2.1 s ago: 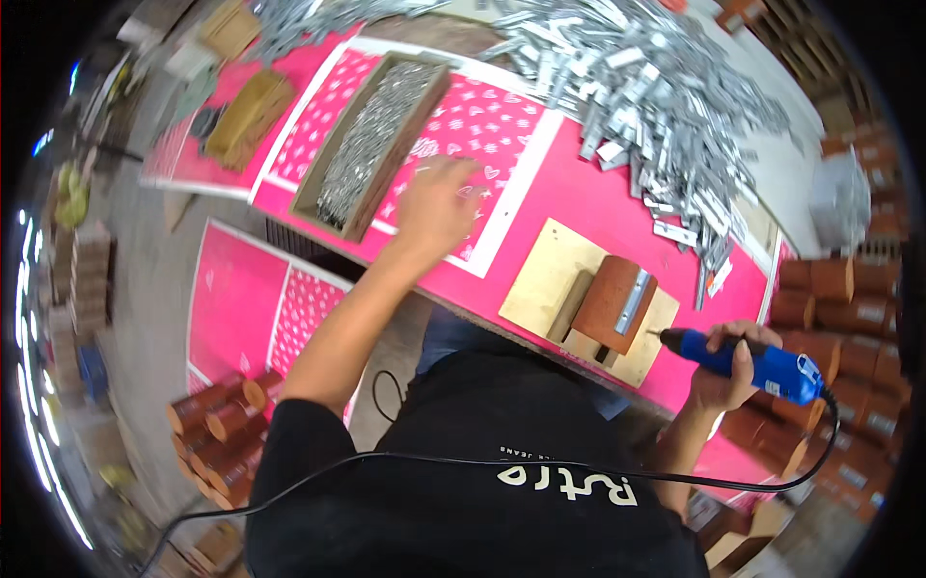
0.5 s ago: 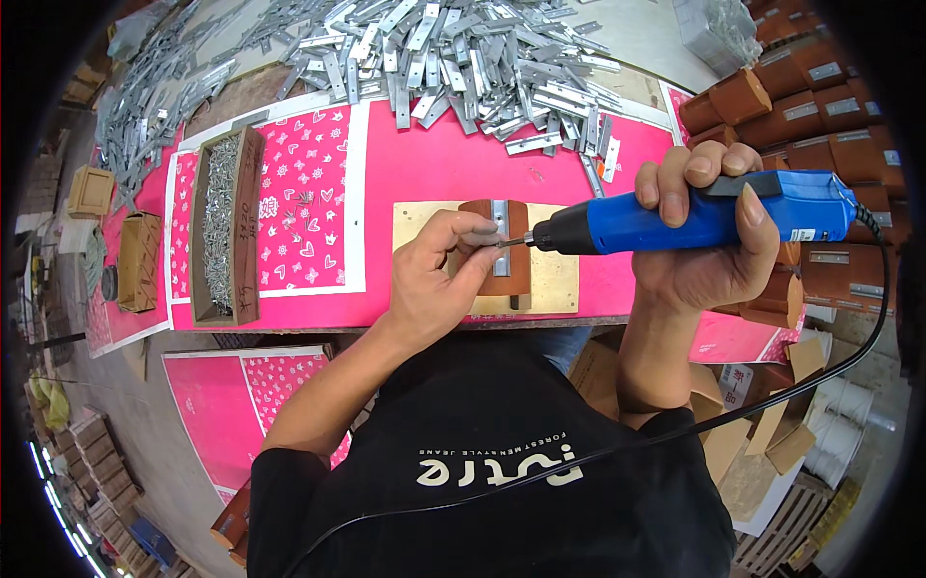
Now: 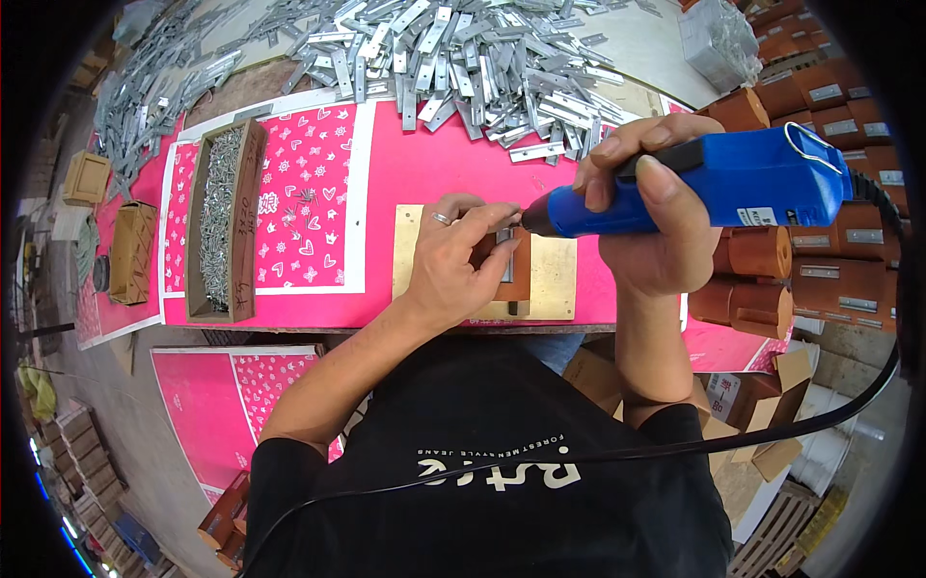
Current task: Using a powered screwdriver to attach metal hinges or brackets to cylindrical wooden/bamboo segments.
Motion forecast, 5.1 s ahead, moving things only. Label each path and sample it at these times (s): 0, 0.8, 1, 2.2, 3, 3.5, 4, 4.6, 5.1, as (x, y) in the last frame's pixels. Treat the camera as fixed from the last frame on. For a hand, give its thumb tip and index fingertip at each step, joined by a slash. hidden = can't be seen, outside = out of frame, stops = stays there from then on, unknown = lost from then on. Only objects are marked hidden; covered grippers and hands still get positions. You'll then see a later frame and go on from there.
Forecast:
blue electric screwdriver: (694, 188) (668, 174) (665, 175) (698, 232) (703, 225) (699, 227) (685, 252) (676, 244) (709, 264)
left hand: (506, 238)/(512, 207) (504, 244)/(502, 209) (502, 249)/(500, 212) (351, 227)/(350, 220) (492, 270)/(495, 245) (508, 275)/(513, 232) (507, 280)/(511, 243) (495, 300)/(480, 193) (510, 308)/(527, 235)
right hand: (646, 167)/(665, 117) (554, 176)/(585, 131) (537, 193)/(568, 143) (719, 239)/(723, 179) (745, 223)/(732, 161) (620, 243)/(634, 168) (533, 279)/(574, 199) (603, 318)/(597, 231) (684, 269)/(692, 229)

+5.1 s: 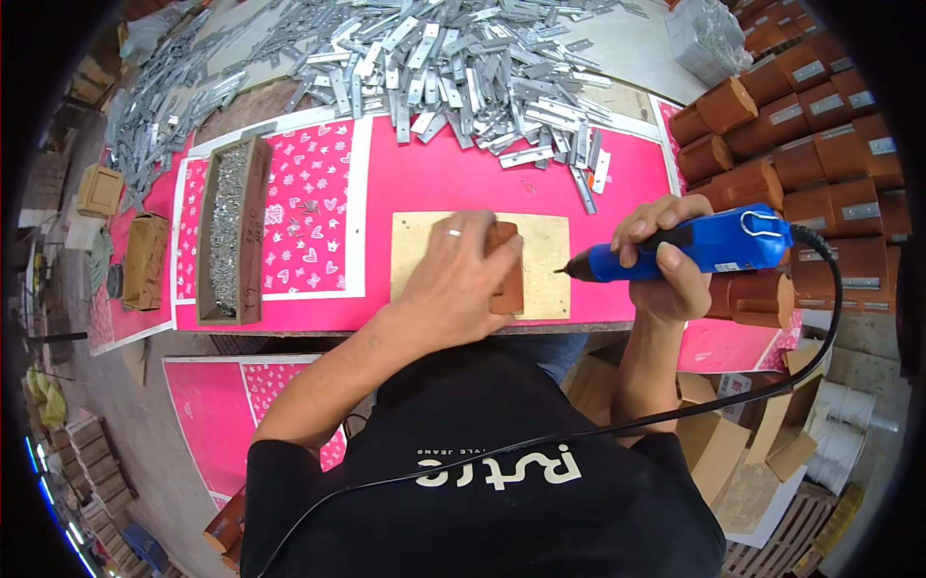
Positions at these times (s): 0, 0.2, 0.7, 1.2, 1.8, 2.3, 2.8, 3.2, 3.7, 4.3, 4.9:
blue electric screwdriver: (692, 249) (667, 248) (650, 228) (668, 237) (666, 238) (663, 241) (659, 242) (676, 258) (687, 237) (682, 207) (663, 190)
flat silver metal bracket: hidden hidden hidden (389, 124) (499, 205) (505, 261) stops
small metal screw: hidden hidden hidden hidden hidden hidden hidden hidden (499, 264) (507, 255) (506, 236)
left hand: (507, 309)/(519, 236) (516, 309)/(519, 236) (380, 157)/(365, 150) (368, 126)/(368, 128) (502, 186)/(495, 175) (501, 254)/(497, 221) (311, 250)/(302, 249) (364, 250)/(358, 246) (485, 270)/(480, 264) (495, 264)/(492, 256) (506, 267)/(507, 226)
right hand: (666, 255)/(673, 216) (636, 250)/(644, 218) (601, 231)/(620, 202) (625, 227)/(639, 208) (618, 228)/(633, 211) (612, 232)/(629, 212) (625, 234)/(639, 208) (690, 247)/(690, 218) (757, 232)/(736, 184) (719, 204)/(693, 148) (586, 190)/(600, 146)

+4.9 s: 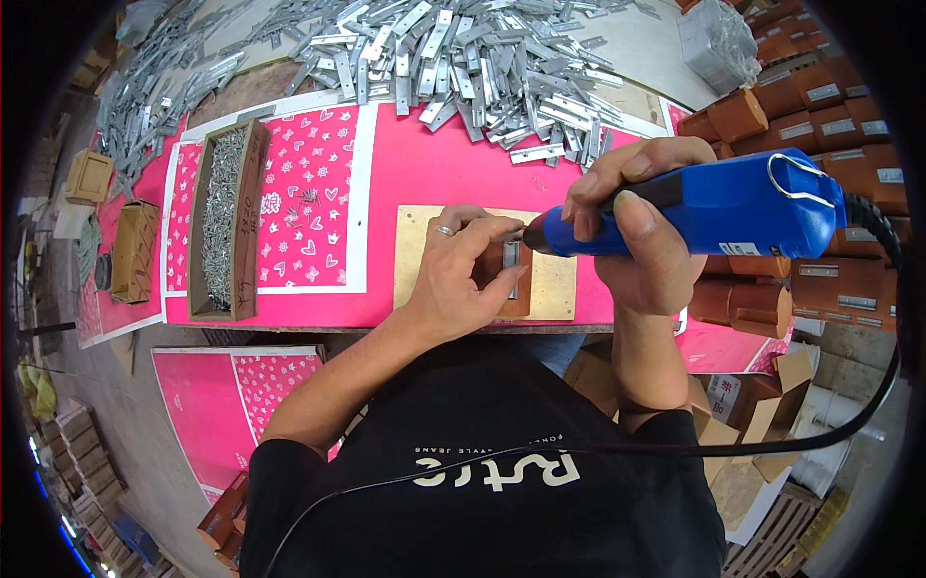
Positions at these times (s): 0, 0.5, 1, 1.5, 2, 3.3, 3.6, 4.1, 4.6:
blue electric screwdriver: (694, 211) (670, 215) (660, 196) (727, 268) (689, 261) (679, 259) (692, 249) (689, 286) (701, 284)
left hand: (512, 267)/(517, 226) (510, 267)/(512, 219) (509, 266)/(508, 214) (329, 210)/(316, 196) (316, 199)/(306, 196) (445, 275)/(441, 267) (440, 243)/(437, 239) (503, 281)/(492, 277) (525, 288)/(515, 279)
right hand: (619, 205)/(632, 158) (562, 227)/(587, 171) (567, 249)/(567, 175) (724, 329)/(737, 255) (648, 271)/(663, 225) (693, 250)/(691, 210) (718, 240)/(716, 201) (763, 279)/(755, 235) (756, 298)/(747, 237)

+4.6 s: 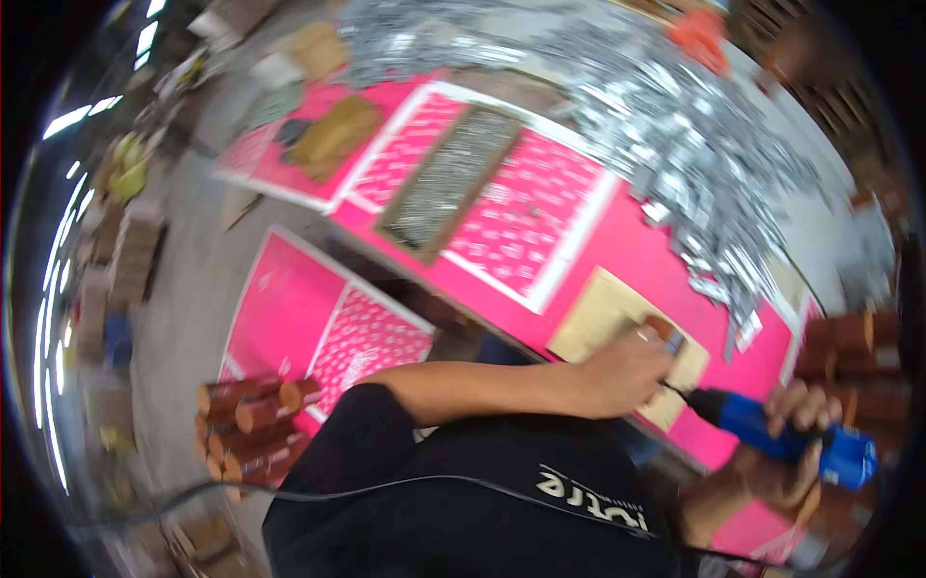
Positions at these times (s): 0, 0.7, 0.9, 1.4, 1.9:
blue electric screwdriver: (781, 432) (784, 414) (789, 422) (786, 432) (780, 417)
brown wooden cylinder segment: (658, 344) (658, 344) (658, 344) (655, 366) (652, 363)
flat silver metal bracket: (673, 347) (668, 355) (666, 357) stops
left hand: (653, 386)/(651, 376) (666, 396)/(659, 383) (666, 396)/(670, 376) (635, 390)/(658, 374) (638, 388)/(653, 371)
right hand: (810, 453)/(821, 412) (822, 413)/(825, 370) (812, 421)/(831, 384) (794, 429)/(816, 397) (764, 403)/(788, 369)

